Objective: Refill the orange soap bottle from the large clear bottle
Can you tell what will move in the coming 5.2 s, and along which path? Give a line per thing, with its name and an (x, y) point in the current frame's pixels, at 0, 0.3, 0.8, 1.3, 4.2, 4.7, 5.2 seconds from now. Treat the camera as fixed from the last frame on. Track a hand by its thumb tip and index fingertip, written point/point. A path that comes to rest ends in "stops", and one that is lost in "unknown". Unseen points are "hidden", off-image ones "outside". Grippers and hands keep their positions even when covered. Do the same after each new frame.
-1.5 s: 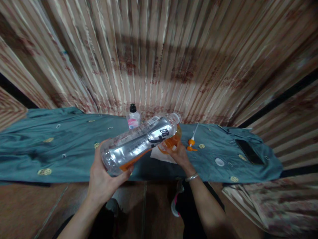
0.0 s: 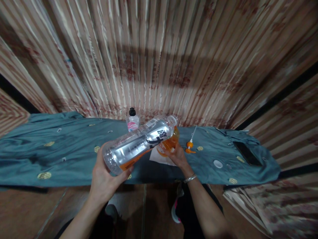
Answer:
right hand: (161, 148)/(167, 139) (161, 149)/(166, 140) (161, 149)/(166, 139) (170, 154)/(168, 139) (160, 147)/(167, 138) stops

